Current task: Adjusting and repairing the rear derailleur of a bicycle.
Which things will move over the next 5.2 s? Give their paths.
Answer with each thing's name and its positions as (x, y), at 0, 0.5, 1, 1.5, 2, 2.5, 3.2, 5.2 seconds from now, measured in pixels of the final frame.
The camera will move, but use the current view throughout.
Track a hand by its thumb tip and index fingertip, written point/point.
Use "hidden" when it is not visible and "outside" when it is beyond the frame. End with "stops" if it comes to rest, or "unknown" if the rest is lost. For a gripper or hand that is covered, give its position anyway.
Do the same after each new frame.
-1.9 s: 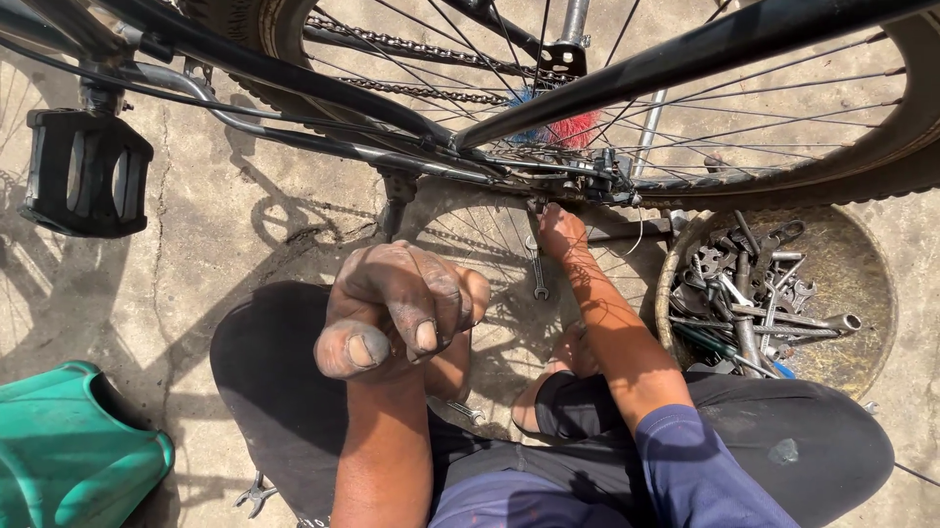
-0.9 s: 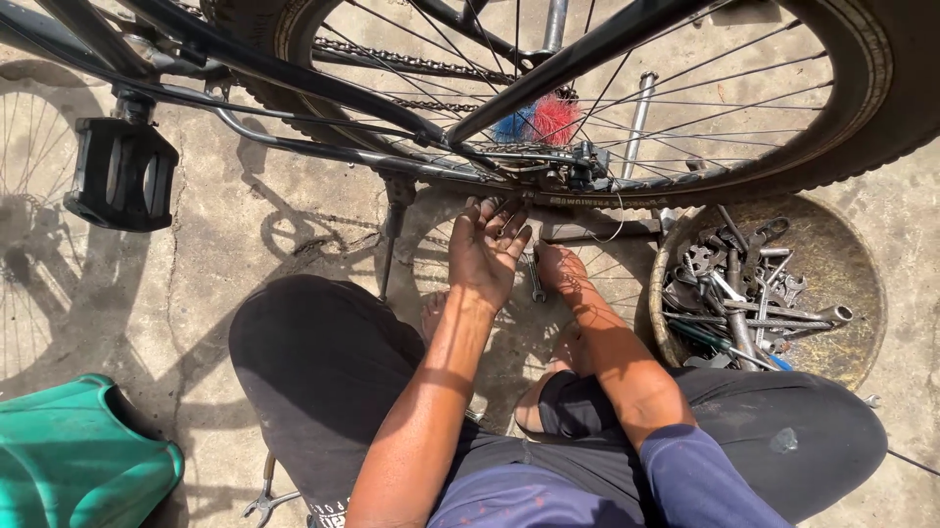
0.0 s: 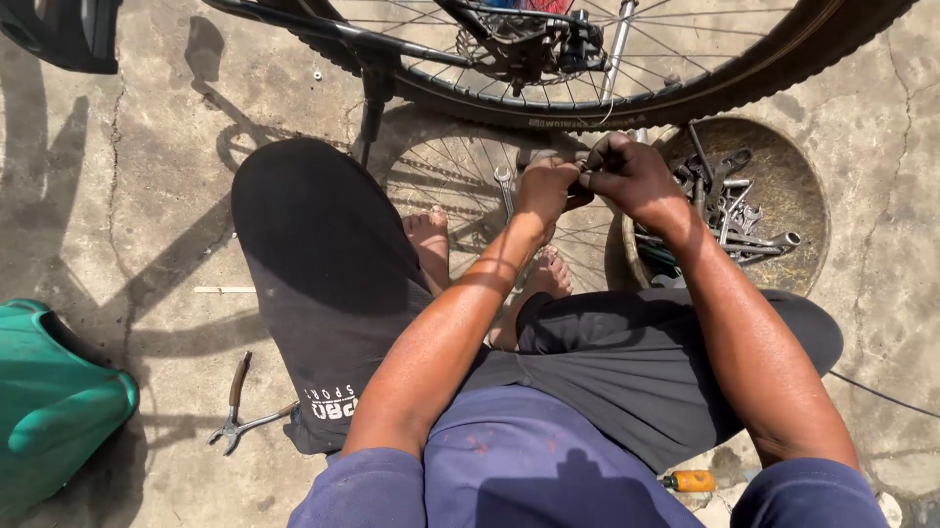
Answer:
small silver bolt: (582, 169) (585, 151) (590, 148) (589, 144) (585, 154) (584, 145) (590, 149) hidden
left hand: (572, 168)/(581, 166) (574, 151)/(583, 155) (578, 145)/(580, 146) (575, 145)/(581, 140) (576, 152)/(579, 141) (575, 149)/(576, 136) (584, 153)/(586, 137) unknown
right hand: (583, 183)/(593, 171) (595, 159)/(594, 152) (595, 152)/(598, 146) (596, 145)/(601, 145) (611, 149)/(613, 146) (594, 155)/(602, 143) (590, 164)/(619, 142) unknown

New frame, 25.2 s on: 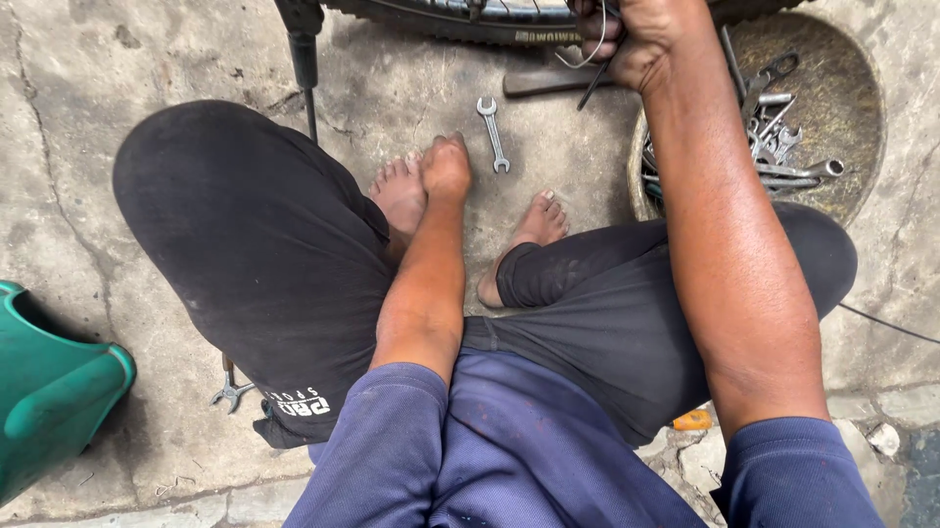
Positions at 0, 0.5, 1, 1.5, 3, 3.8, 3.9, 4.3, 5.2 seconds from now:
left hand: (454, 151)/(455, 146) (452, 144)/(446, 148) (522, 76)/(512, 68) outside outside outside outside outside (567, 43)/(563, 35)

